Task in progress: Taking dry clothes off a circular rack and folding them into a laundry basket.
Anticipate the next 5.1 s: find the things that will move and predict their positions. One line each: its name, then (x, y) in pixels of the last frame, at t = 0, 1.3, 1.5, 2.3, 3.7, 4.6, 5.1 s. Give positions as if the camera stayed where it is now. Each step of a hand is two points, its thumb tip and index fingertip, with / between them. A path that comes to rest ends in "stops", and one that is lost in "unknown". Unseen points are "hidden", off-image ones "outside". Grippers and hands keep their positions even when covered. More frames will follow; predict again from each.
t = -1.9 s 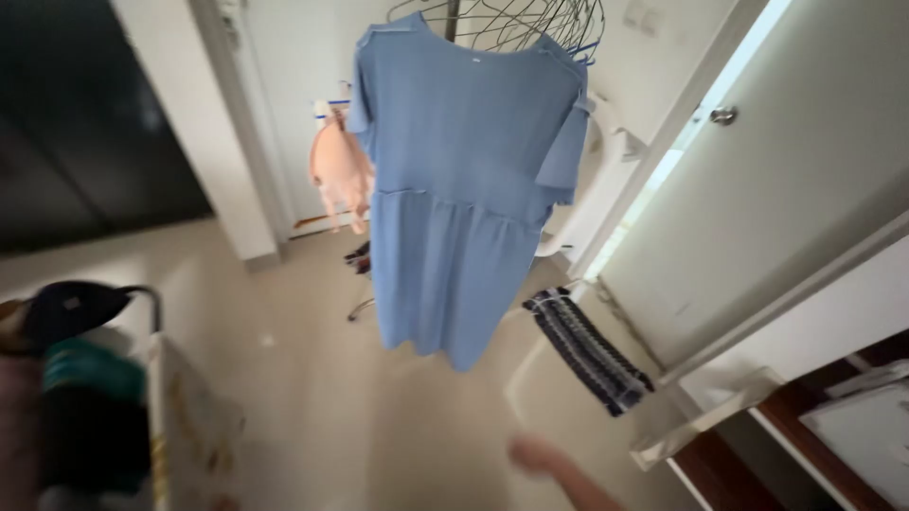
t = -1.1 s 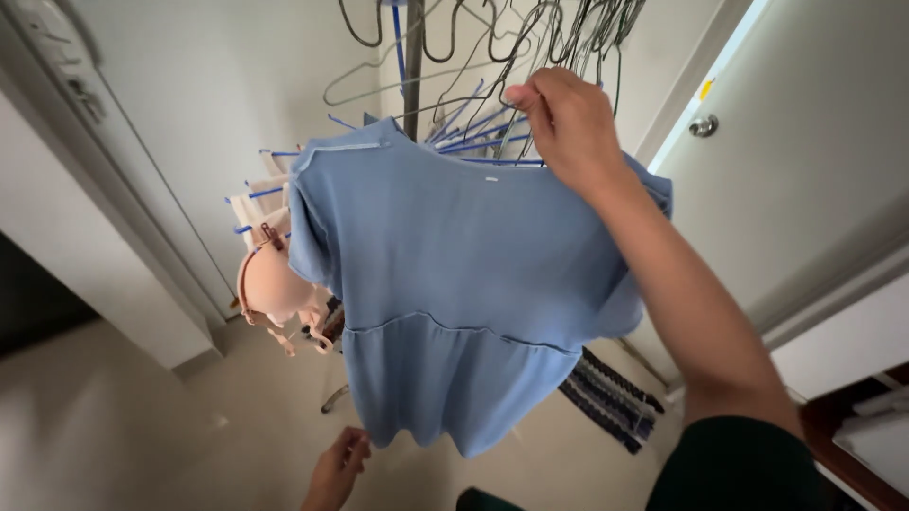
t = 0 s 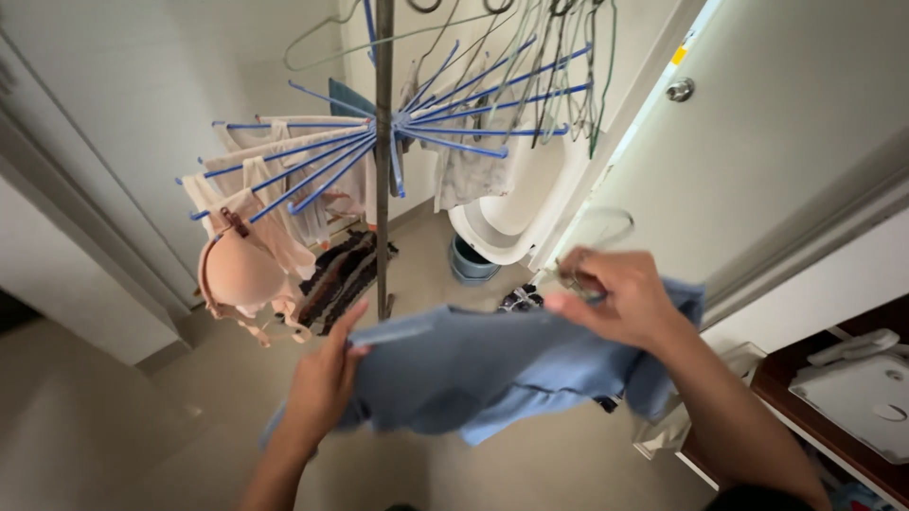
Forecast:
light blue dress: (490, 369) (399, 451) (395, 444) (406, 421) (376, 435) (295, 431) (289, 416)
gray wire hanger: (568, 277) (486, 364) (470, 389) (654, 178) hidden hidden hidden
pale green wire hanger: (369, 35) (369, 35) (369, 35) (369, 35) (369, 35) (369, 180) (376, 148)
left hand: (364, 348)/(356, 304) (437, 371)/(423, 354) (384, 337)/(422, 319) (370, 342)/(407, 298) (335, 333)/(339, 309) (207, 306)/(228, 295) (183, 297)/(206, 287)
right hand: (555, 284)/(576, 284) (573, 348)/(546, 355) (502, 438)/(477, 408) (643, 268)/(638, 277) (550, 383)/(545, 357) (387, 303)/(368, 310) (372, 258)/(361, 273)

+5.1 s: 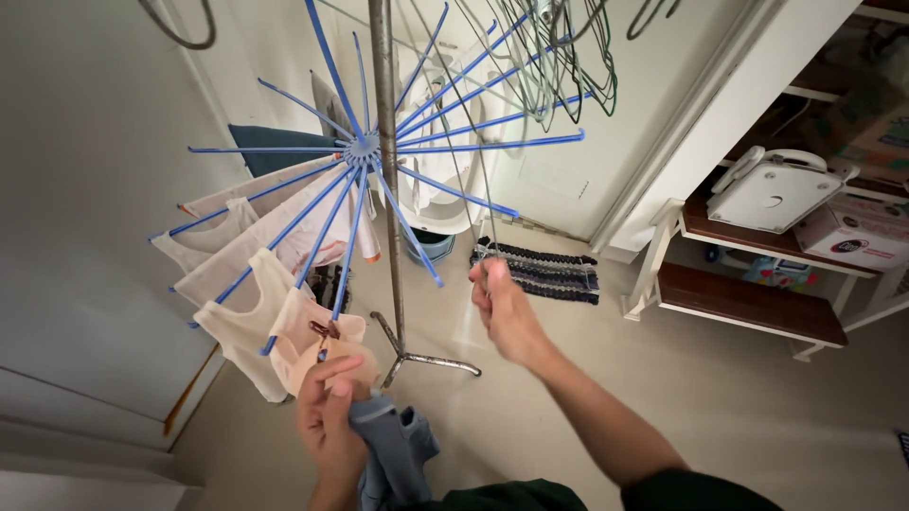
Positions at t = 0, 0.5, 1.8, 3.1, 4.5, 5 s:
light blue dress: (392, 451) (379, 449) (394, 440) outside outside outside
pale green wire hanger: (476, 156) (458, 79) (428, 82) hidden hidden hidden
left hand: (343, 382)/(352, 363) (327, 386)/(335, 365) (331, 391)/(341, 371) outside outside outside
right hand: (502, 260)/(474, 281) (476, 131)/(456, 171) (417, 16)/(422, 55) (430, 414)/(409, 449) outside outside

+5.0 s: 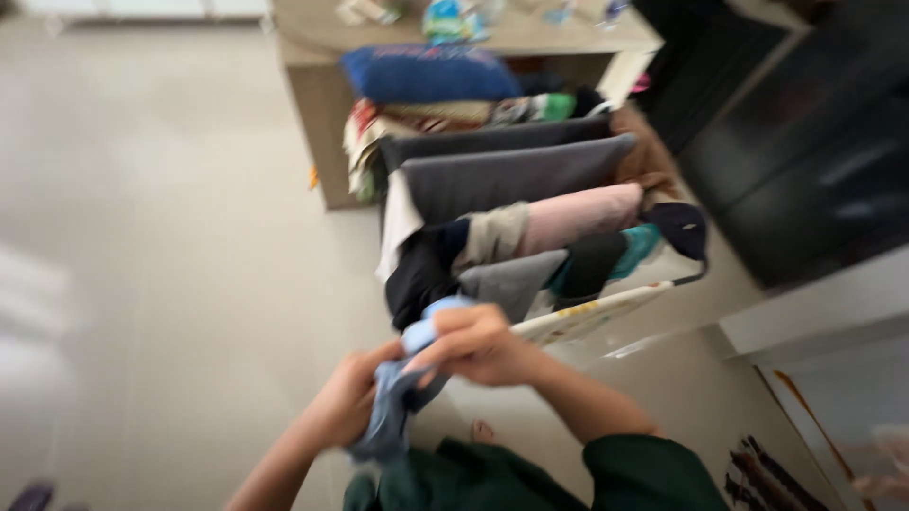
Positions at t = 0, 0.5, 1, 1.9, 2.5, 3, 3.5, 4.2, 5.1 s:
light blue dress: (405, 383) (417, 372) (418, 382) (369, 357) (352, 458) (364, 432) (374, 470) (363, 473) (397, 456)
left hand: (401, 379)/(416, 363) (380, 361)/(389, 342) (406, 346)/(401, 339) (293, 419)/(331, 389) (300, 455)/(319, 462) (276, 505)/outside outside outside (320, 497)/(364, 490)
right hand: (426, 381)/(417, 369) (457, 364)/(444, 362) (434, 361)/(426, 355) (451, 450)/(442, 451) (412, 436)/(387, 442) (441, 453)/(434, 428) (460, 462)/(455, 456) (456, 476)/(445, 465) (482, 420)/(460, 424)

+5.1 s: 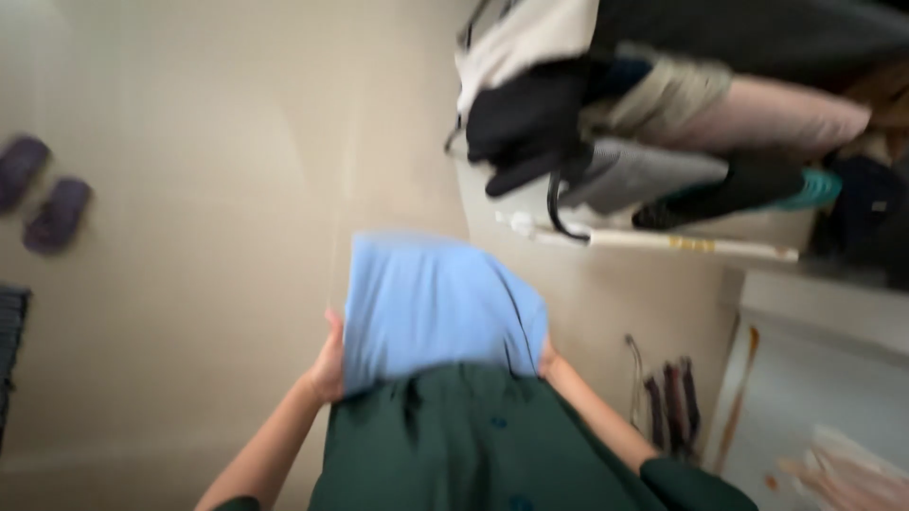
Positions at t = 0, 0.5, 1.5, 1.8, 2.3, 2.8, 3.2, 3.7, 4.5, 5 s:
light blue dress: (440, 309) (465, 307) outside (724, 162) (685, 168) (699, 152) (727, 191) (711, 217) stops
left hand: (348, 309)/(391, 317) (461, 351)/(439, 302) (808, 68)/(822, 63) (594, 168)/(619, 153) (544, 182)/(567, 171) (594, 145)/(605, 127) (640, 190)/(657, 172) (725, 484)/(749, 490) outside outside
right hand: (530, 307)/(502, 297) (527, 348)/(550, 315) (883, 256)/outside (709, 262)/(713, 245) (659, 253)/(681, 241) (762, 175)/(758, 175) (637, 297)/(654, 295) outside outside outside

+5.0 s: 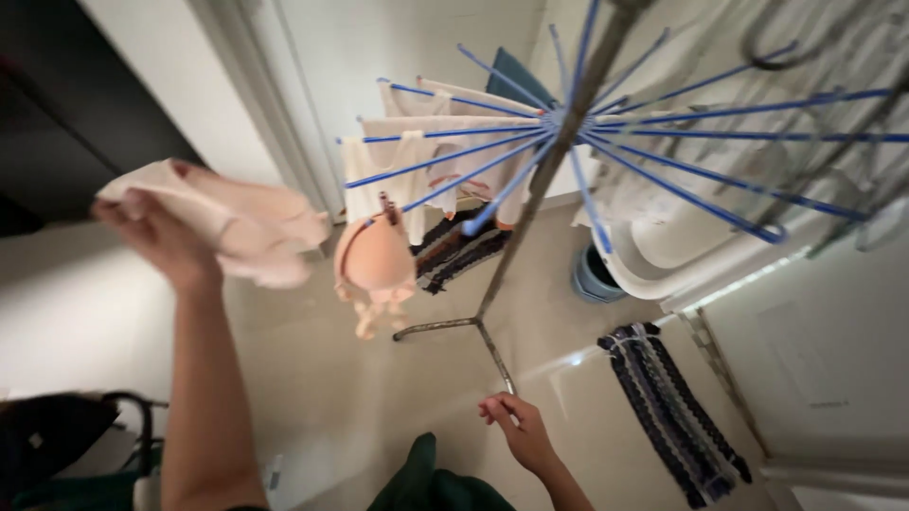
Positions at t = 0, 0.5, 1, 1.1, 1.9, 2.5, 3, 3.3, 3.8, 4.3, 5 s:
pale pink undergarment: (234, 220) outside outside outside outside hidden hidden outside outside hidden hidden
peach padded bra: (376, 258) (376, 258) (376, 258) (376, 258) (376, 258) (376, 258) (376, 258) (376, 258) (376, 258) (376, 258) (418, 282)
dark red clothespin: (388, 209) hidden hidden hidden hidden hidden hidden hidden hidden (407, 232) (408, 231)
left hand: (135, 194)/(126, 189) outside/(64, 464) outside outside outside outside outside outside outside (349, 382)/(341, 355) (410, 254)/(397, 231)
right hand: (491, 402)/(482, 407) outside/(216, 494) outside outside outside outside outside outside (296, 408)/(298, 394) (415, 227)/(400, 192) (408, 224)/(406, 220)

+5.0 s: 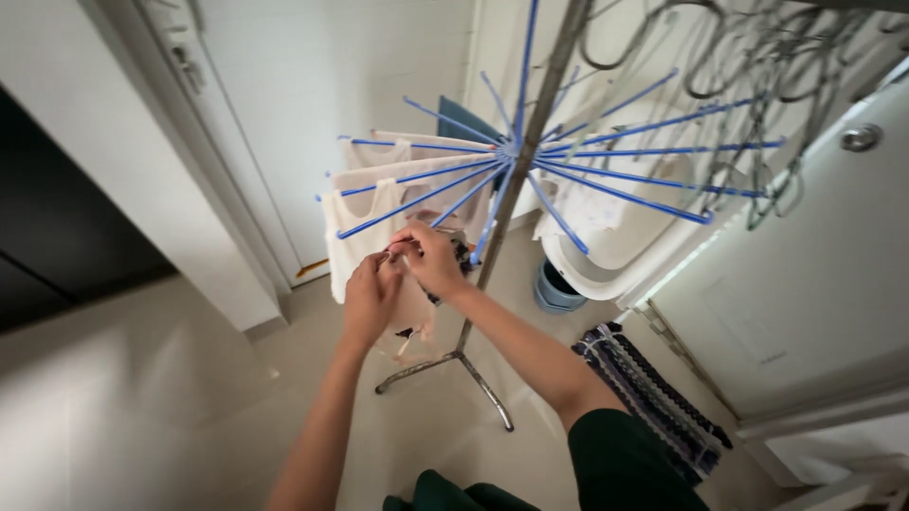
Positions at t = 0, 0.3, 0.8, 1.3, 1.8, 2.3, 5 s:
peach padded bra: (409, 301) (406, 324) (424, 312) (442, 291) (419, 412) outside hidden
dark red clothespin: (398, 250) (446, 281) (704, 85) (695, 82) (693, 108) hidden hidden
left hand: (398, 274)/(384, 255) (403, 286)/(409, 264) (433, 257)/(435, 267) (461, 230)/(450, 236) (436, 372)/(435, 346) outside (292, 295)/(286, 279)
right hand: (395, 245)/(393, 241) (462, 275)/(462, 273) (729, 120)/(729, 104) (729, 126)/(722, 79) (503, 380)/(498, 338) outside (773, 77)/(765, 74)

